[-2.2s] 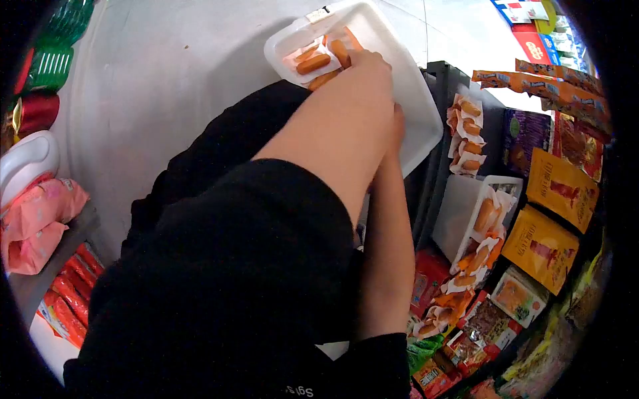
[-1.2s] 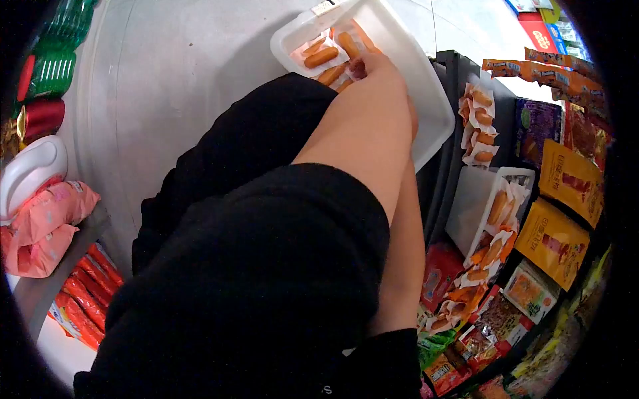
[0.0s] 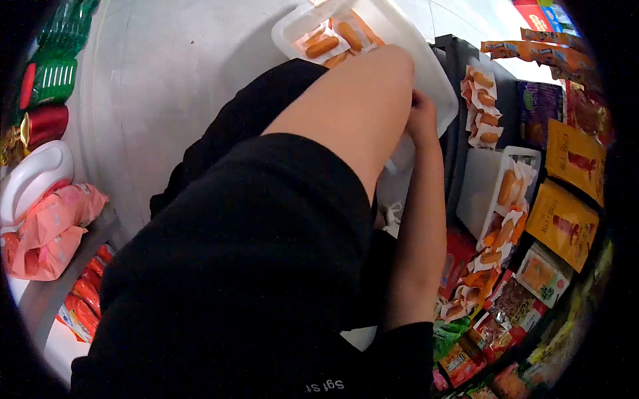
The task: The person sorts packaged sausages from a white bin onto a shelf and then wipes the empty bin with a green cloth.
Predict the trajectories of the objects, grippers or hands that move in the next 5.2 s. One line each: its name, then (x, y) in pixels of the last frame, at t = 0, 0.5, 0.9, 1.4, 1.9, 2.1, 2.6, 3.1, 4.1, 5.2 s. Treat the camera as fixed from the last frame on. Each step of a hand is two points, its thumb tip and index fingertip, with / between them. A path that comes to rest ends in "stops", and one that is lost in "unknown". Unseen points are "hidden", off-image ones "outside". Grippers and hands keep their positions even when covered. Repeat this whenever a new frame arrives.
stack of sausages in white wrappers: hidden hidden (411, 103) (478, 159) (508, 224) (507, 252) (520, 250) (505, 243) (509, 248) (509, 248)
left hand: (385, 76)/(384, 62) (399, 81)/(395, 66) (412, 80)/(407, 65) (498, 146)/(488, 104) (529, 241)/(527, 216) (529, 271)/(528, 249) (537, 255)/(533, 239) (522, 246)/(531, 218) (525, 204)/(523, 191) unknown
right hand: (399, 93)/(399, 91) (387, 107)/(392, 104) (414, 96)/(415, 92) (500, 172)/(498, 166) (522, 251)/(522, 250) (521, 272)/(521, 273) (513, 286)/(518, 287) (505, 265)/(513, 263) (517, 277)/(522, 275) (453, 165)/(454, 157)

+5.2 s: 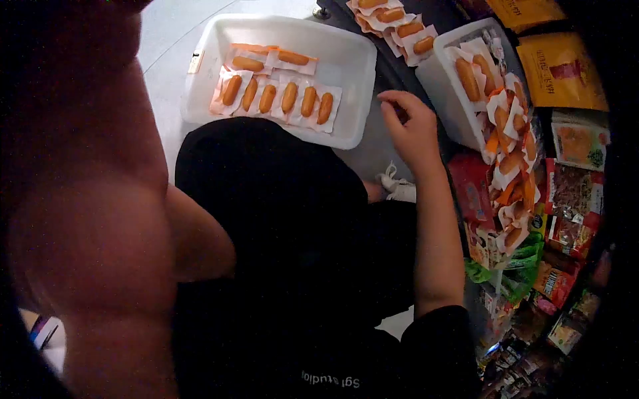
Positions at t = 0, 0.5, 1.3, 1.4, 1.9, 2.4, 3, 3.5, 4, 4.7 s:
stack of sausages in white wrappers: (326, 108) (326, 108) (314, 108) (312, 107) (309, 107) (308, 108) (301, 110) (302, 111) (310, 107) (302, 111)
right hand: (386, 103)/(384, 94) (351, 111)/(347, 102) (323, 105)/(325, 98) (323, 103)/(325, 98) (326, 106)/(327, 100) (326, 107)/(328, 104) (321, 101)/(325, 92) (316, 99)/(318, 86) (323, 111)/(324, 97) (319, 103)/(323, 93)

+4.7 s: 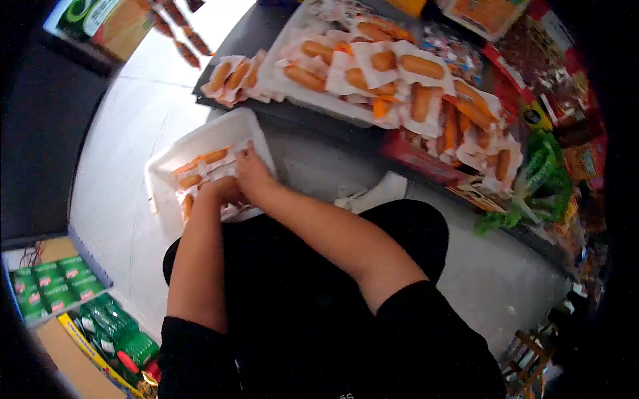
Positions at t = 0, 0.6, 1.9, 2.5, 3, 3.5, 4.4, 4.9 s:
stack of sausages in white wrappers: (238, 196) (232, 191) (261, 83) (321, 23) (311, 34) (347, 32) stops
left hand: (247, 204)/(243, 198) (241, 199)/(240, 186) (254, 109)/(259, 117) (312, 34)/(311, 50) (302, 46)/(290, 35) (215, 94)/(220, 95) (212, 193)/(210, 199) (220, 189)/(209, 178)
right hand: (244, 182)/(245, 170) (242, 182)/(242, 173) (291, 19)/(295, 15) (325, 23)/(324, 8) (326, 28)/(335, 19) (239, 73)/(253, 71) (223, 192)/(226, 182) (221, 191)/(228, 171)

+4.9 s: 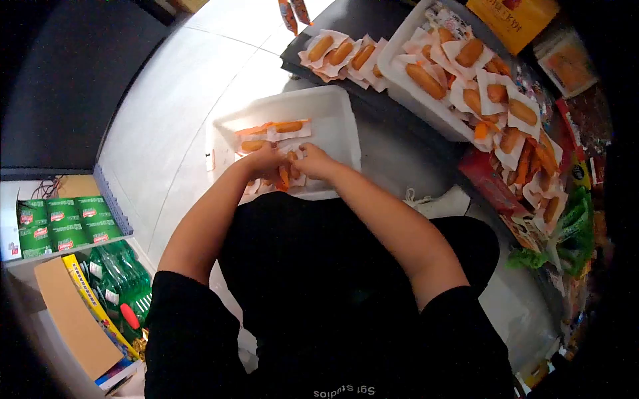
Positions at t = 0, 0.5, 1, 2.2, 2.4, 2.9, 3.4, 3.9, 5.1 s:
sausage packets in white wrappers: (283, 176) (280, 167) (282, 141) (564, 150) (555, 145) (541, 136) (536, 129) stops
sausage packets in white wrappers: (295, 165) (295, 164) (298, 137) (567, 157) (561, 157) (556, 157) (555, 154) stops
left hand: (289, 162)/(276, 148) (289, 168)/(286, 156) (286, 138)/(290, 131) (570, 147)/(559, 118) (565, 146)/(551, 116) (551, 125)/(548, 113) (505, 85)/(500, 76) (265, 103)/(265, 106) (260, 146)/(251, 134)
right hand: (291, 164)/(299, 145) (289, 164)/(291, 148) (294, 136)/(295, 116) (576, 167)/(581, 157) (571, 167)/(574, 160) (567, 169)/(571, 165) (586, 162)/(587, 157) (359, 149)/(361, 146) (292, 145)/(292, 136)

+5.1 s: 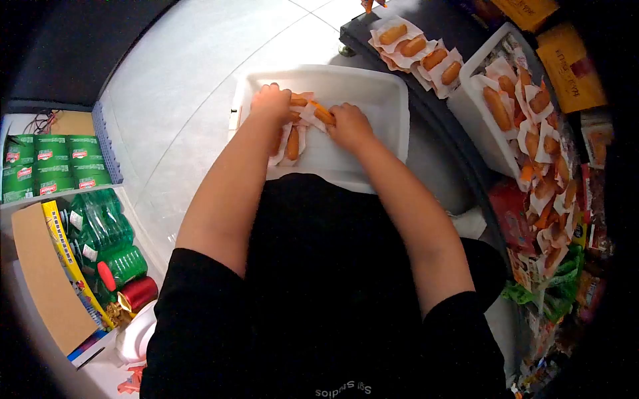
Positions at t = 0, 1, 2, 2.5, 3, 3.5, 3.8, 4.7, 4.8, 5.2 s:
sausages in orange-edged white wrappers: (319, 113) (350, 112) (547, 278) (562, 298) (562, 277) (559, 280) (558, 275) stops
left hand: (294, 116)/(285, 100) (329, 105)/(323, 97) (538, 273)/(544, 248) (554, 303)/(563, 284) (555, 291)/(557, 267) (545, 302)/(551, 285) (526, 270)/(513, 276) (279, 126)/(269, 112) (283, 129)/(274, 116) (291, 134)/(279, 115)
right hand: (329, 123)/(330, 114) (351, 125)/(355, 106) (535, 285)/(542, 264) (556, 294)/(556, 288) (554, 278)/(557, 279) (557, 284)/(560, 282) (559, 296)/(561, 294) (327, 140)/(329, 129) (314, 135)/(322, 126) (296, 133)/(300, 134)

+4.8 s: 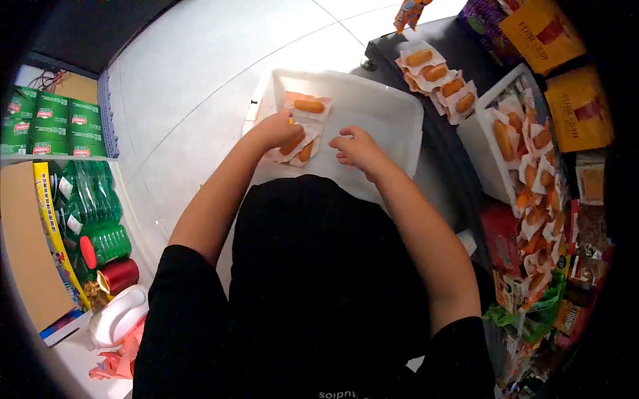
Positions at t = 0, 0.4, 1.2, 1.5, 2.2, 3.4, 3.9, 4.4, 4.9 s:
stack of sausages in white wrappers: (292, 142) (301, 142) (319, 115) (364, 124) (552, 268) (548, 280) stops
sausage packet with orange edge: hidden hidden hidden hidden (301, 139) (301, 139) (301, 139) (295, 137) (289, 135)
left hand: (301, 129)/(292, 115) (306, 135)/(296, 114) (333, 117)/(328, 104) (388, 116)/(364, 91) (560, 276)/(560, 248) (538, 299)/(553, 284) (537, 299)/(544, 287) (436, 153)/(431, 150) (289, 132)/(282, 116)
right hand: (333, 140)/(339, 132) (312, 135)/(314, 137) (304, 133)/(326, 113) (362, 130)/(373, 113) (560, 287)/(565, 260) (552, 286)/(551, 287) (559, 300)/(559, 300) (512, 269)/(512, 265) (381, 159)/(383, 140)

